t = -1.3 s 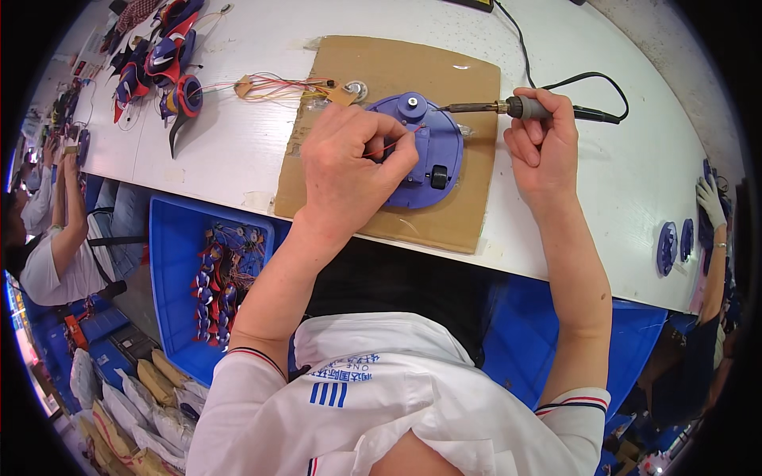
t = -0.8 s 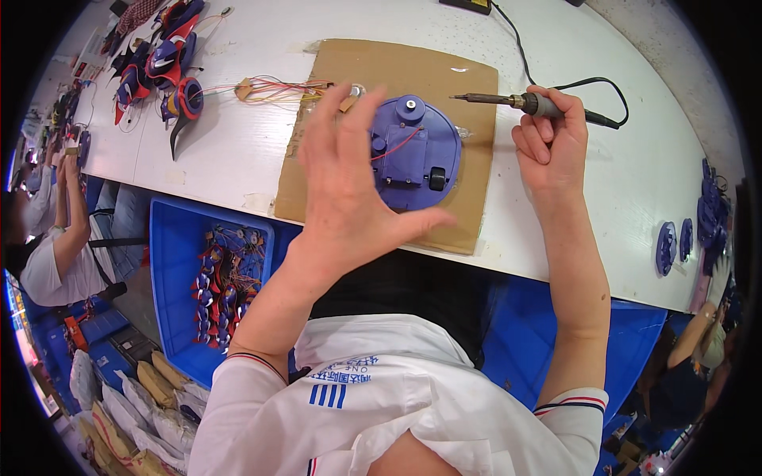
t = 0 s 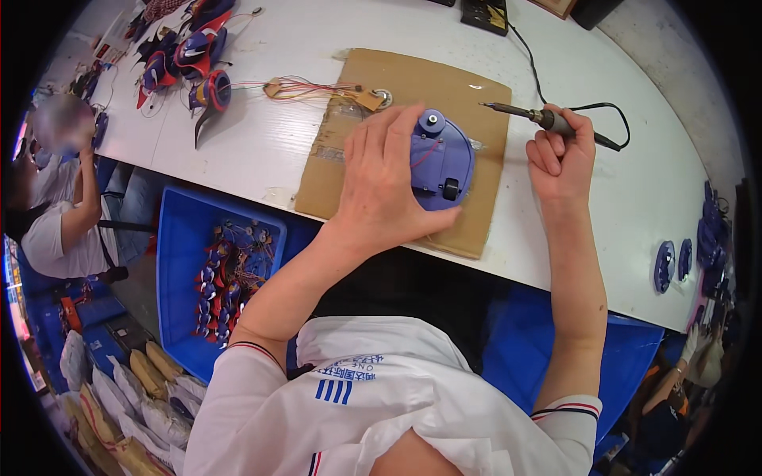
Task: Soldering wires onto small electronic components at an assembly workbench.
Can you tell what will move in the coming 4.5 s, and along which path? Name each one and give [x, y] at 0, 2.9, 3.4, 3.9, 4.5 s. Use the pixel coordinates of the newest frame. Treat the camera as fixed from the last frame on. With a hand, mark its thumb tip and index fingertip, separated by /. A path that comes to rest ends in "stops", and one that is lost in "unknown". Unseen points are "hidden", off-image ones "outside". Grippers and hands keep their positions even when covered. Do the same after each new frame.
soldering iron: [550, 120] [516, 101] [489, 93] [494, 91] [508, 98]
purple wheeled toy base: [663, 265] [663, 265] [659, 269] [626, 200] [606, 257]
left hand: [447, 195]/[426, 105] outside [630, 285]/[658, 266] [636, 246]/[647, 207] [609, 277]/[635, 241]
right hand: [568, 113]/[550, 104] [510, 84]/[498, 91] [491, 81]/[480, 89] [499, 85]/[487, 96] [509, 88]/[494, 99]

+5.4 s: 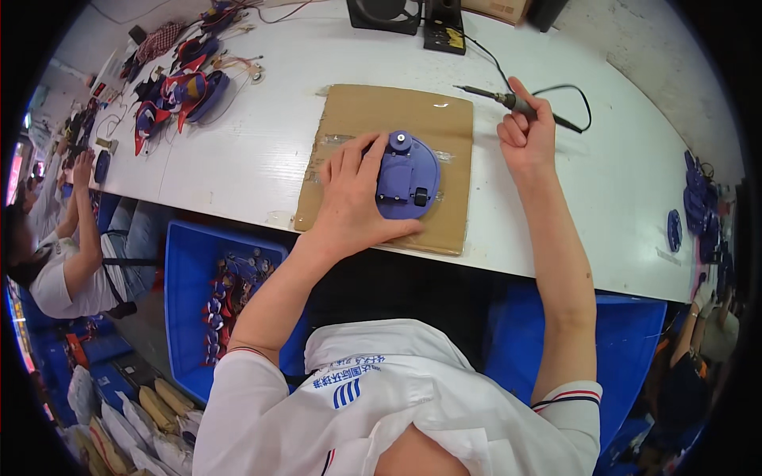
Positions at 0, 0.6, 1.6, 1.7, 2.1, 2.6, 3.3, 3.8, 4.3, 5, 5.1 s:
soldering iron: [517, 104] [550, 102] [556, 93] [554, 95] [540, 97] [533, 99] [524, 103] [521, 102] [518, 104] [513, 107] [512, 107]
purple wheeled toy base: [400, 177] [369, 155] stops
purple and red toy body with wires: hidden hidden hidden hidden [246, 297] [129, 255] [206, 89] [166, 140] stops
left hand: [411, 214]/[394, 138] [272, 191]/[241, 163] [270, 294]/[254, 291] [267, 289]/[261, 288] [262, 295]/[250, 289] [116, 245]/[120, 243] [218, 105]/[224, 102] [274, 90]/[264, 61] [234, 166]/[237, 135] [358, 73]/[361, 65] [370, 72]/[370, 68]
right hand: [531, 97]/[513, 80] [551, 101]/[534, 82] [564, 97]/[547, 84] [563, 97]/[546, 85] [551, 97]/[534, 88] [544, 97]/[526, 88] [536, 96]/[519, 89] [534, 99]/[518, 91] unknown

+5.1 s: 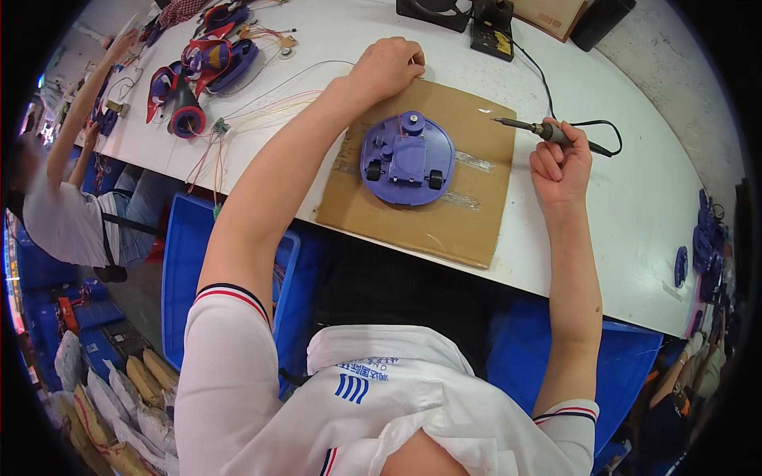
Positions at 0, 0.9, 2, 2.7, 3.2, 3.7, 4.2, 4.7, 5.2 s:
soldering iron: [551, 132] [551, 131] [495, 166] [495, 164] [495, 163] [499, 160] [509, 153] [521, 146] [528, 143]
left hand: [413, 70]/[413, 66] [415, 70]/[415, 64] [383, 197]/[382, 200] unknown
right hand: [567, 126]/[549, 118] [568, 125]/[549, 120] [515, 150]/[490, 150] unknown

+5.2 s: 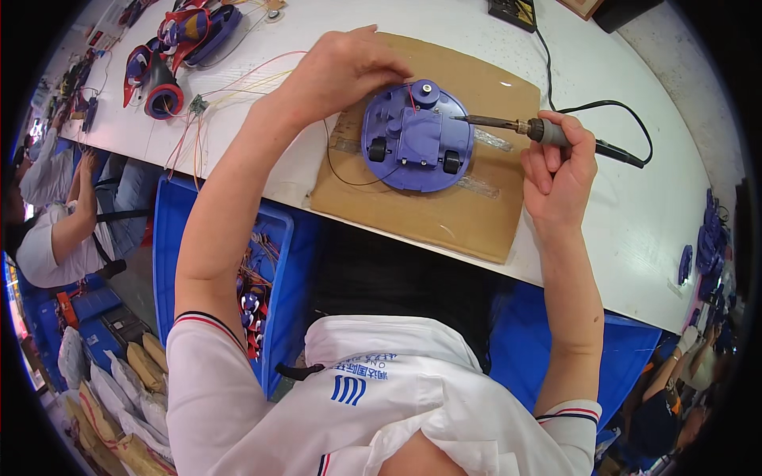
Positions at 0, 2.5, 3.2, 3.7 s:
purple wheeled toy base: [417, 136] [417, 136] [431, 139] [325, 88]
right hand: [570, 121]/[540, 112] [562, 118]/[536, 112] [571, 117]/[548, 108] [576, 119]/[556, 113]

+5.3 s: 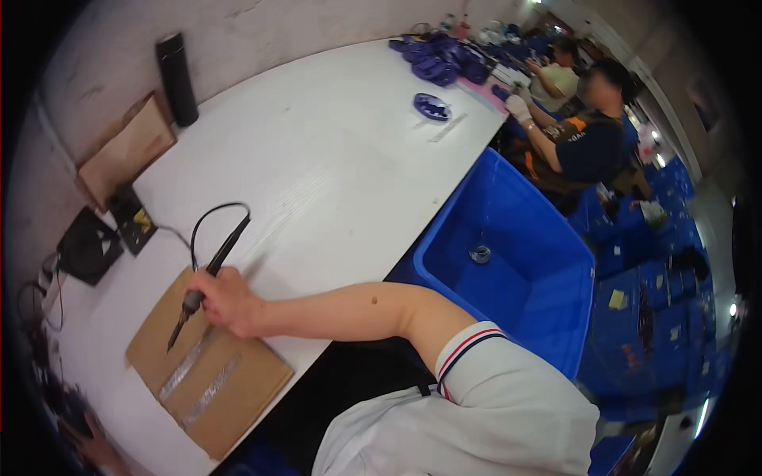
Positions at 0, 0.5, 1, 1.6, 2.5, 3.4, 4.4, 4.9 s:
soldering iron: [199, 292] [186, 289] [193, 246] [184, 280] [214, 241] [218, 220] [213, 230] [214, 228]
purple wheeled toy base: [432, 107] [432, 107] [432, 107] [432, 122] [357, 222] [174, 391] [178, 376] [194, 380]
right hand: [195, 281]/[203, 293] [184, 281]/[188, 293] [189, 273]/[187, 278] [181, 282]/[186, 290] [212, 233]/[214, 247] [214, 207]/[202, 205] [210, 217]/[194, 226] [213, 210]/[198, 221]

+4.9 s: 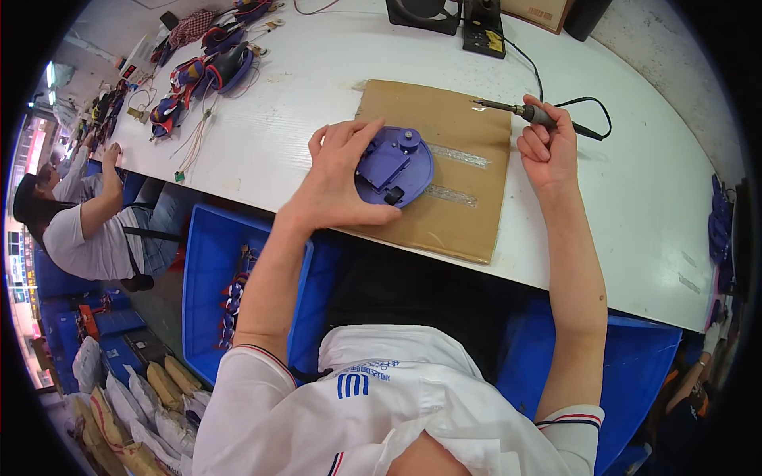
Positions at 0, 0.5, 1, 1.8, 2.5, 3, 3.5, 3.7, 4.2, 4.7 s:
soldering iron: [536, 114] [555, 111] [579, 107] [577, 103] [555, 112] [555, 114] [549, 111] [548, 112] [545, 113] [538, 115]
purple wheeled toy base: [393, 167] [411, 166] stops
purple and red toy body with wires: hidden hidden [254, 307] [178, 294] [176, 90] [225, 142] stops
left hand: [400, 213]/[386, 127] [323, 181]/[314, 173] [264, 302]/[248, 297] [186, 295]/[181, 286] [201, 112]/[186, 54] [237, 145]/[245, 110] [431, 227]/[432, 229] [440, 229]/[444, 230] [438, 230]/[436, 226] [438, 229]/[443, 226]
right hand: [550, 105]/[530, 95] [562, 107]/[540, 96] [584, 106]/[569, 95] [586, 104]/[570, 92] [561, 107]/[544, 96] [564, 109]/[545, 99] [560, 105]/[541, 97] [561, 107]/[541, 97] [556, 107]/[534, 97] [551, 105]/[528, 95]

